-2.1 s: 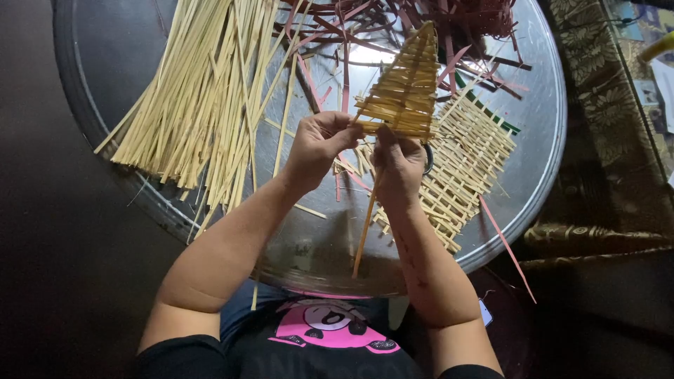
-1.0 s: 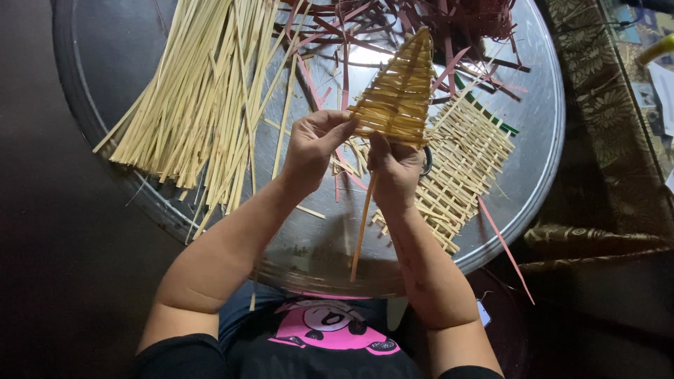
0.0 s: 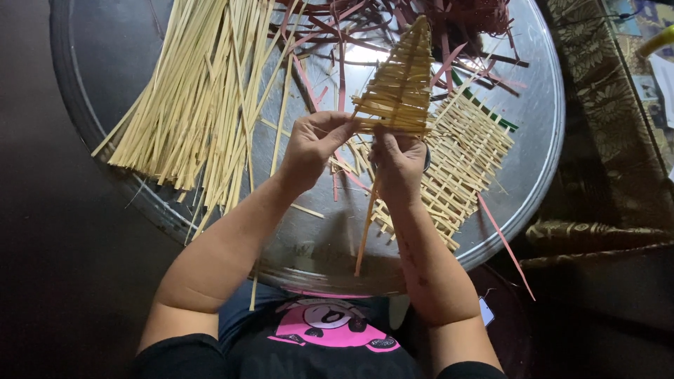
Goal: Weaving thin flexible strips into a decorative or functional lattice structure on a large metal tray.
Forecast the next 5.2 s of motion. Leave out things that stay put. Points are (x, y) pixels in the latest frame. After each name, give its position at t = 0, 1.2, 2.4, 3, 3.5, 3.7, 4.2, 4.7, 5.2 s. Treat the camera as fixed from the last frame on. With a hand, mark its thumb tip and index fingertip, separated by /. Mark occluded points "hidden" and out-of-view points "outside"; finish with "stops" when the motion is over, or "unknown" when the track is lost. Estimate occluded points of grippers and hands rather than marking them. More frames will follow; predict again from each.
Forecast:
woven triangular bamboo piece with stem: (399, 91) (406, 91) (406, 91) (408, 92) (402, 92) (399, 91) (375, 103) (344, 134) (354, 137)
left hand: (358, 125)/(364, 118) (359, 134)/(363, 107) (344, 125)/(353, 102) (352, 127)/(354, 99) (349, 121)/(352, 102) (362, 132)/(359, 105) (352, 143)/(341, 79) (356, 176)/(358, 115) (356, 173)/(347, 139)
right hand: (378, 124)/(380, 136) (386, 125)/(381, 139) (379, 124)/(380, 138) (380, 123)/(382, 137) (376, 129)/(376, 141) (373, 126)/(371, 142) (368, 138)/(361, 152) (354, 165)/(353, 188) (358, 164)/(360, 171)

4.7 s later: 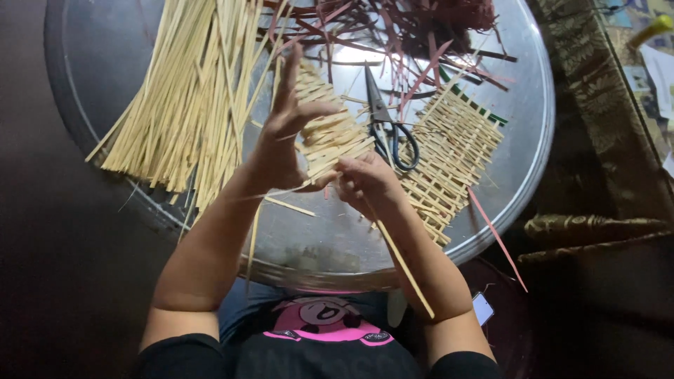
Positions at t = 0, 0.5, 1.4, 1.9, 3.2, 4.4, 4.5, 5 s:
woven triangular bamboo piece with stem: (329, 132) (330, 135) (352, 132) (359, 145) (328, 98) (389, 66) (383, 59) (299, 36)
left hand: (341, 172)/(341, 112) (343, 170)/(333, 137) (344, 118)/(344, 131) (354, 139)/(350, 137) (339, 139)/(281, 62) (360, 176)/(363, 179) (359, 165)/(364, 173) (341, 119)/(338, 133)
right hand: (341, 161)/(341, 185) (345, 161)/(347, 167) (377, 134)/(362, 126) (376, 135)/(364, 136) (347, 149)/(342, 146) (372, 119)/(372, 114) (372, 117)/(372, 114) (325, 151)/(332, 142)

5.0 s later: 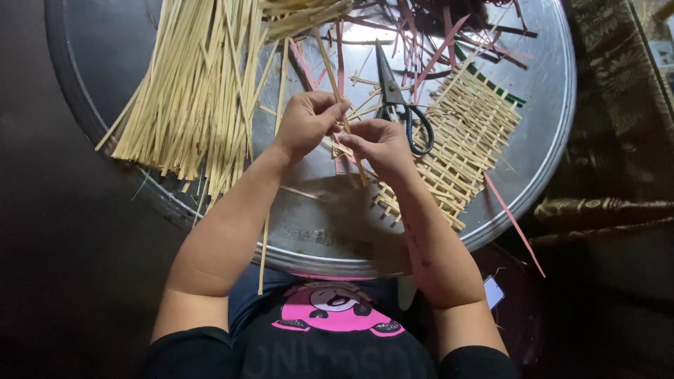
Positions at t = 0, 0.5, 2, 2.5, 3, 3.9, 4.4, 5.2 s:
woven triangular bamboo piece with stem: (305, 15) (371, 29) (463, 108) stops
long pale bamboo strip: (279, 121) (279, 121) (279, 121) (279, 121) (279, 121) (279, 121) (259, 164) (294, 129)
long pink strip: (305, 76) (305, 76) (305, 76) (305, 76) (305, 76) (305, 76) (305, 76) (316, 88)
left hand: (351, 103)/(348, 117) (357, 130)/(359, 120) (345, 122)/(333, 120) (343, 123)/(334, 123) (341, 121)/(327, 122) (271, 90)/(266, 92) (278, 101)/(275, 106) (293, 90)/(286, 81)
right hand: (335, 137)/(342, 127) (416, 138)/(415, 132) unknown

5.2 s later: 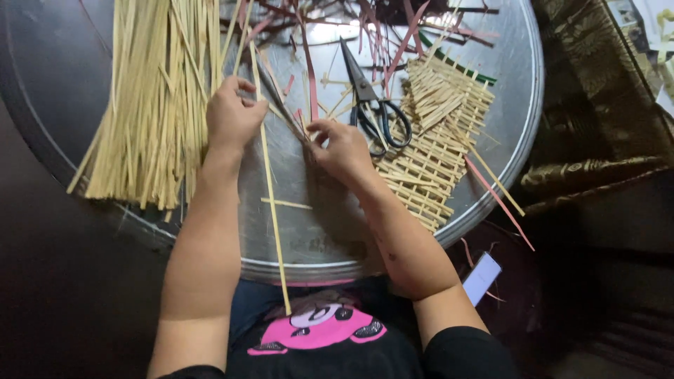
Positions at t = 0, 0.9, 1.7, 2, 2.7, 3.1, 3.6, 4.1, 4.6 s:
long pale bamboo strip: (264, 158) (276, 152) (262, 153) (292, 145) (293, 146) (289, 148) (299, 139) (290, 105) (284, 105)
long pink strip: (284, 105) (277, 117) (255, 105) (276, 105) (310, 92) (312, 103) (316, 89) (297, 77) (297, 77)
left hand: (263, 105)/(255, 96) (273, 99)/(267, 87) (243, 75)/(239, 70) (267, 88)/(259, 75) (271, 86)/(245, 67) (290, 94)/(289, 91) (299, 104)/(298, 107) (278, 86)/(284, 93) (263, 76)/(267, 86)
right hand: (311, 142)/(307, 127) (300, 135)/(303, 111) (369, 124)/(381, 106) (351, 110)/(358, 109) (328, 131)/(333, 110) (329, 138)/(333, 117) (322, 107)/(328, 80) (318, 110)/(319, 101) (312, 139)/(313, 129)

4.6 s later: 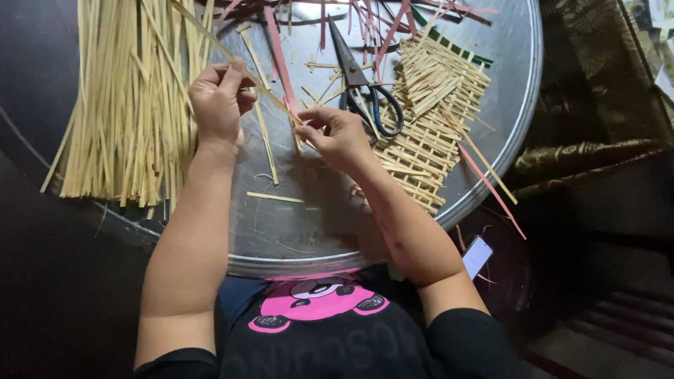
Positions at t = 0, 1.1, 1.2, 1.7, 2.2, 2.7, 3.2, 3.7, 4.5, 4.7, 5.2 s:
long pale bamboo strip: (265, 93) (276, 73) (266, 69) (273, 70) (280, 74) (250, 76) (267, 68) (254, 67) (260, 67) (254, 62) (256, 70)
long pale bamboo strip: hidden hidden hidden hidden hidden hidden (200, 119) (201, 93) (276, 64) (276, 61) (259, 66)
left hand: (240, 62)/(244, 73) (303, 94)/(301, 100) (294, 88)/(292, 96) (167, 47)/(176, 44) (292, 90)/(298, 91) (206, 51)/(217, 51) (191, 82)/(180, 82) (195, 64)/(168, 46) (279, 88)/(276, 79) (277, 85)/(274, 78) (275, 84)/(276, 77)
right hand: (296, 130)/(297, 119) (304, 121)/(303, 115) (301, 125)/(300, 120) (307, 126)/(305, 127) (293, 127)/(291, 135) (289, 138)/(287, 141) (290, 129)/(290, 133) (282, 137)/(283, 139) (285, 129)/(287, 126) (282, 136)/(286, 127) (283, 142)/(281, 130)

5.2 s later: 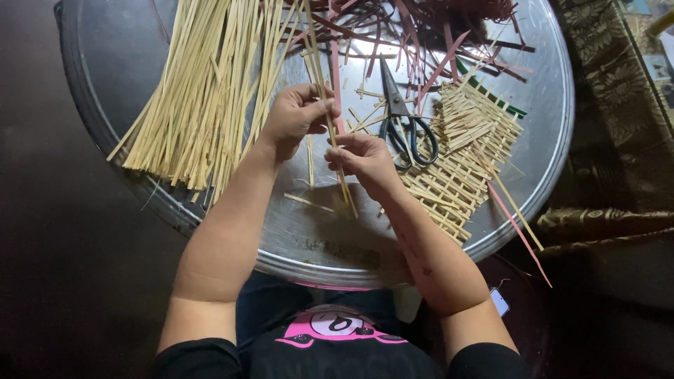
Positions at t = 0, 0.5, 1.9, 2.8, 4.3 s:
long pale bamboo strip: (318, 84) (302, 81) (309, 80) (341, 73) (175, 62)
long pale bamboo strip: (321, 82) (300, 77) (307, 77) (317, 78) (174, 62)
left hand: (333, 98)/(335, 93) (317, 81)/(317, 79) (315, 81)/(317, 77) (329, 95)/(326, 94) (151, 42)/(154, 40)
right hand: (328, 151)/(328, 141) (333, 151)/(335, 142) (331, 154)/(333, 157) (334, 149)/(336, 148) (264, 177)/(251, 169)

